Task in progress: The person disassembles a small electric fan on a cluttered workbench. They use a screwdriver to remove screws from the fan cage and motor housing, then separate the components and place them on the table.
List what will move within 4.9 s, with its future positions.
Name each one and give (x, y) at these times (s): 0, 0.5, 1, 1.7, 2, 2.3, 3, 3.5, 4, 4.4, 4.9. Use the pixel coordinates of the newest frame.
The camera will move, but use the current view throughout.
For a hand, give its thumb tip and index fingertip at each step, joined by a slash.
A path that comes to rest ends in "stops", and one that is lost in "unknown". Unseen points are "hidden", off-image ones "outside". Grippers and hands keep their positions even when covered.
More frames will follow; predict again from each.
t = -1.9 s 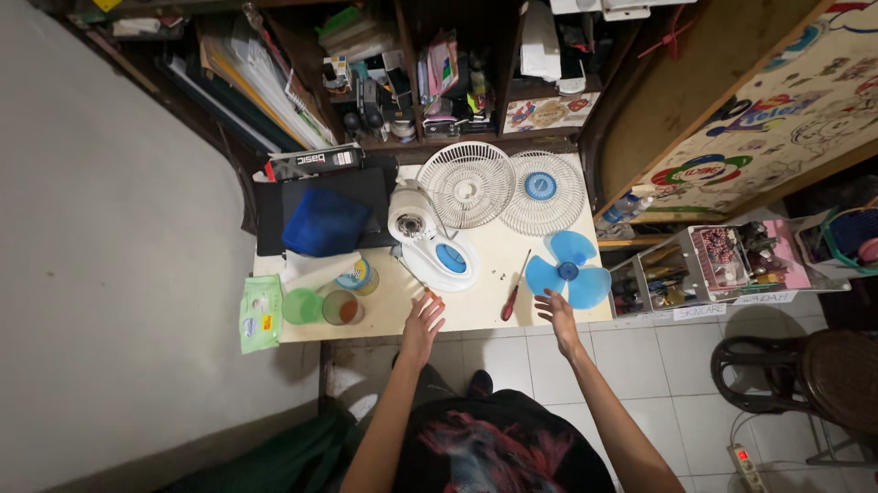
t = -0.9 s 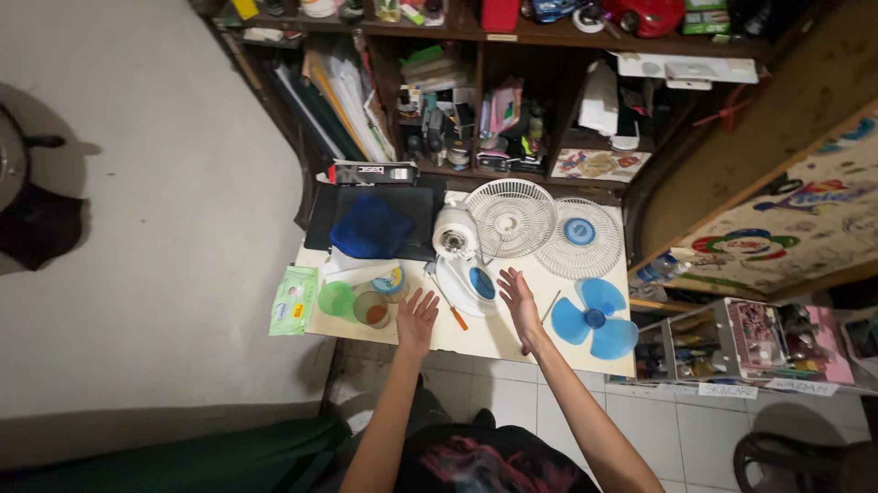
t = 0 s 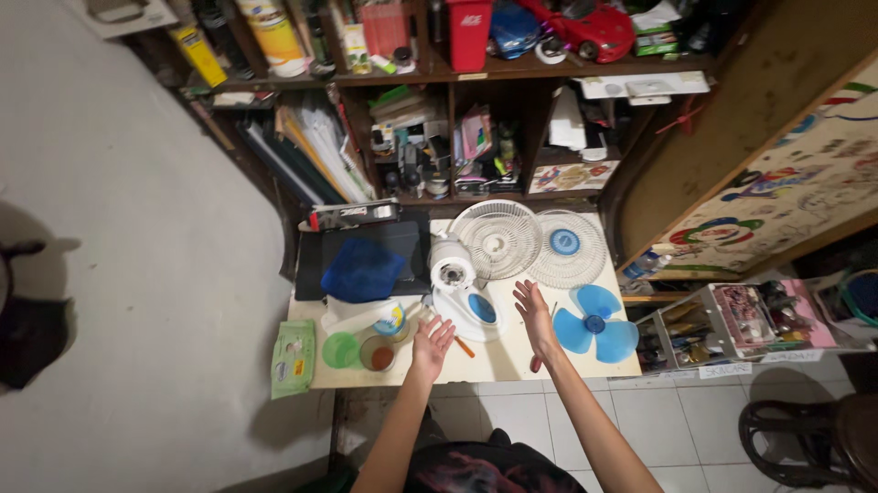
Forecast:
left hand: (418, 320)/(440, 316) (487, 288)/(501, 281) (505, 262)/(517, 260) (535, 268)/(549, 275) (541, 277)/(555, 287) (536, 292)/(553, 304) (535, 310)/(544, 318) (475, 348)/(478, 350) (448, 363)/(450, 364) stops
right hand: (538, 285)/(526, 282) (603, 274)/(586, 269) (643, 273)/(625, 270) (687, 313)/(665, 309) (693, 329)/(671, 325) (696, 343)/(668, 340) (669, 352)/(653, 352) (582, 364)/(578, 371) (543, 360)/(546, 353) (531, 346)/(529, 337) (512, 333)/(512, 328)

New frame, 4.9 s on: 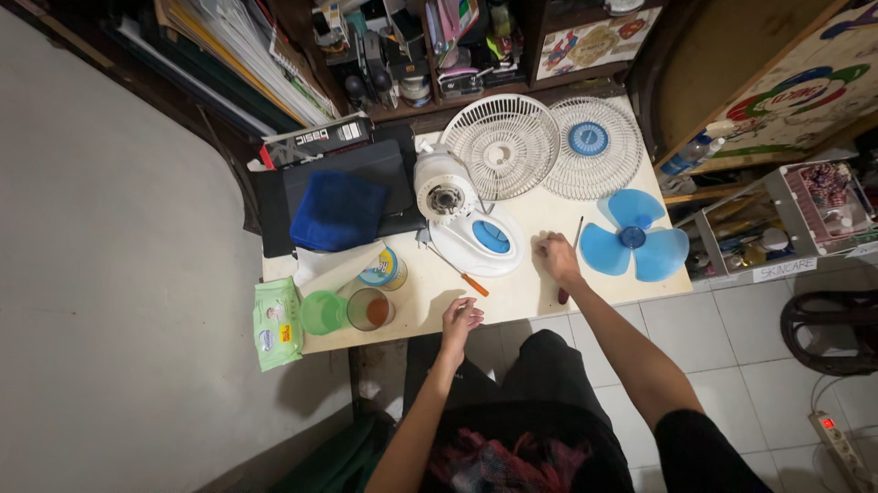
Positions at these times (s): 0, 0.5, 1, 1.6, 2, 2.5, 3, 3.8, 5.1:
red-handled screwdriver: (571, 260) (571, 260) (571, 260) (571, 260) (571, 260) (572, 254) (575, 254) (595, 232) (584, 220)
small metal screw: hidden (552, 239) (565, 209) (561, 193) (554, 187) (520, 169) (515, 161) (528, 97) (504, 83)
left hand: (471, 303)/(477, 304) (484, 300)/(487, 297) (561, 215)/(562, 206) (554, 189)/(562, 195) (546, 177)/(550, 183) (513, 167)/(518, 173) (506, 160)/(514, 163) (506, 85)/(515, 92) (490, 78)/(498, 84)
right hand: (541, 253)/(539, 247) (538, 235)/(540, 230) (569, 222)/(587, 192) (565, 199)/(588, 164) (597, 187)/(616, 165) (572, 257)/(591, 261) (569, 267)/(577, 268) (617, 234)/(631, 210) (591, 217)/(605, 187)

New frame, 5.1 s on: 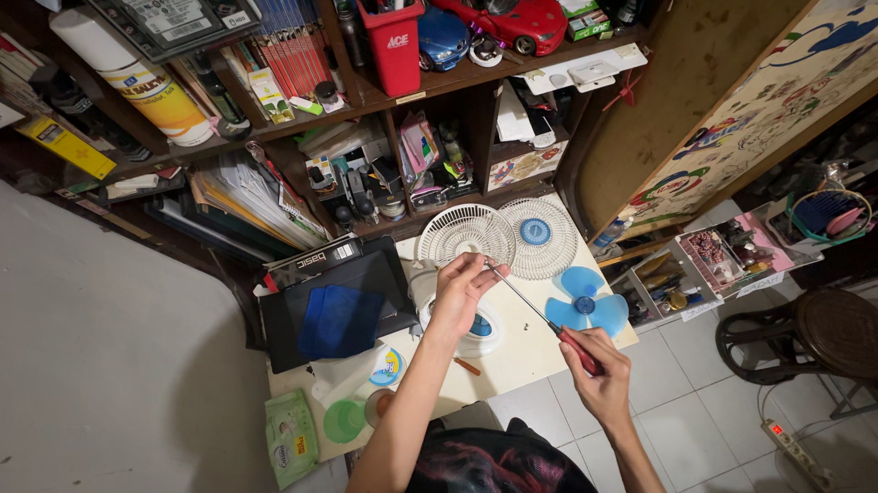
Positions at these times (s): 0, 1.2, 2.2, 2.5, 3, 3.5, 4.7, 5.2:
red-handled screwdriver: (551, 325) (543, 332) (537, 340) (527, 350) (503, 364) (561, 373) (467, 356) (446, 357)
small metal screw: (487, 262) (482, 269) (477, 276) (483, 296) (492, 328) (500, 355) (469, 354) (465, 351)
left hand: (478, 259)/(483, 262) (472, 262)/(484, 269) (465, 268)/(481, 270) (456, 287)/(474, 290) (462, 306)/(469, 301) (498, 333)/(527, 335) (464, 352)/(470, 353) (456, 354)/(460, 351)
right hand: (562, 345)/(566, 325) (551, 354)/(556, 335) (545, 360)/(551, 340) (539, 369)/(542, 353) (518, 384)/(521, 375) (565, 399)/(566, 394) (475, 357)/(476, 363) (475, 349)/(472, 356)

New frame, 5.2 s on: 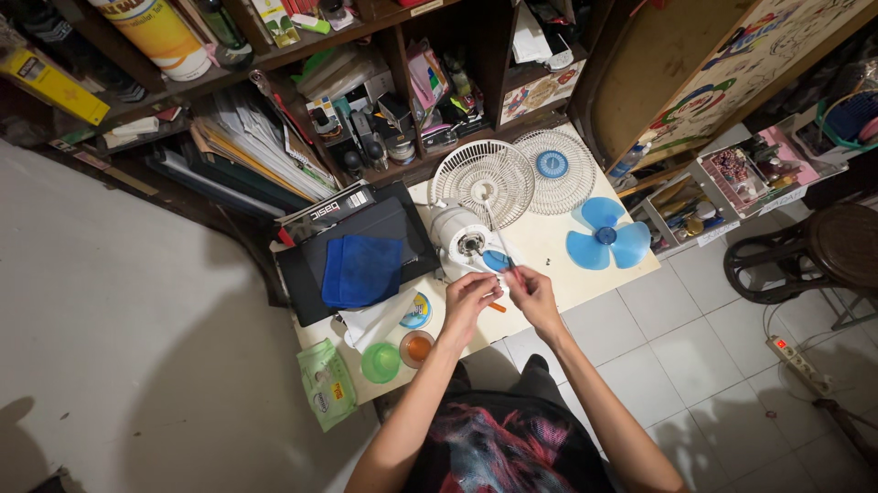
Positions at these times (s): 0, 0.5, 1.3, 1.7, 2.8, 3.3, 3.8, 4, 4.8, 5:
red-handled screwdriver: (510, 264) hidden (608, 212) (610, 291) stops
small metal screw: (499, 277) hidden hidden hidden (508, 279) (486, 243) (479, 238) (480, 240) (498, 245) (498, 246)
left hand: (490, 280)/(493, 278) (498, 281)/(499, 278) (524, 270)/(525, 268) (517, 268)/(518, 266) (502, 281)/(509, 281) (443, 231)/(423, 229) (459, 219)/(437, 219) (460, 219)/(430, 219) (459, 219)/(438, 218) (456, 219)/(439, 217)
right hand: (509, 274)/(506, 282) (546, 267)/(544, 267) (541, 282)/(545, 281) (538, 269)/(541, 264) (513, 285)/(511, 279) (494, 246)/(491, 242) (483, 242)/(484, 236) (484, 242)/(484, 236) (505, 246)/(504, 245) (503, 247)/(503, 246)

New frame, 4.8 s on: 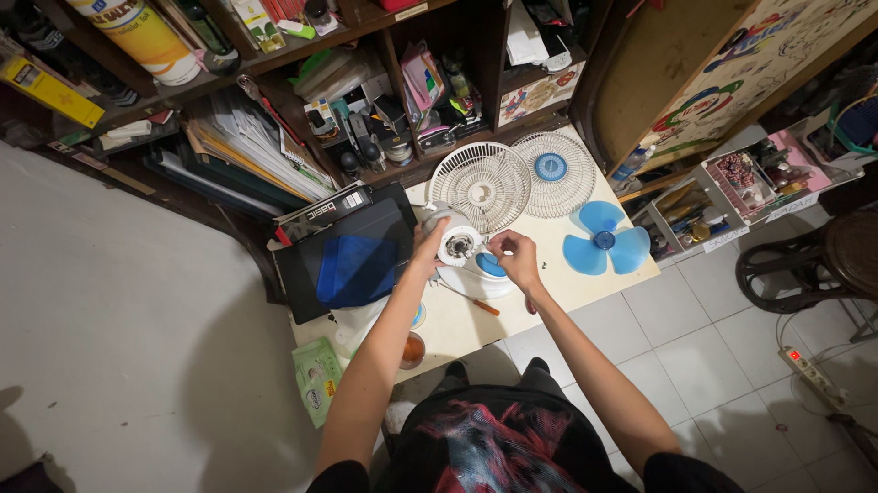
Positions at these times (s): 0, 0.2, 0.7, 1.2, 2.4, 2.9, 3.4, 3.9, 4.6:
small metal screw: (486, 245) (486, 246) (462, 241) (464, 237) hidden hidden hidden hidden hidden
right hand: (492, 246)/(491, 245) (490, 247)/(491, 246) (467, 242)/(469, 233) (471, 238)/(471, 225) (472, 237)/(466, 223) (471, 238)/(467, 216) (471, 238)/(476, 217) (472, 237)/(481, 227) (469, 240)/(479, 232)

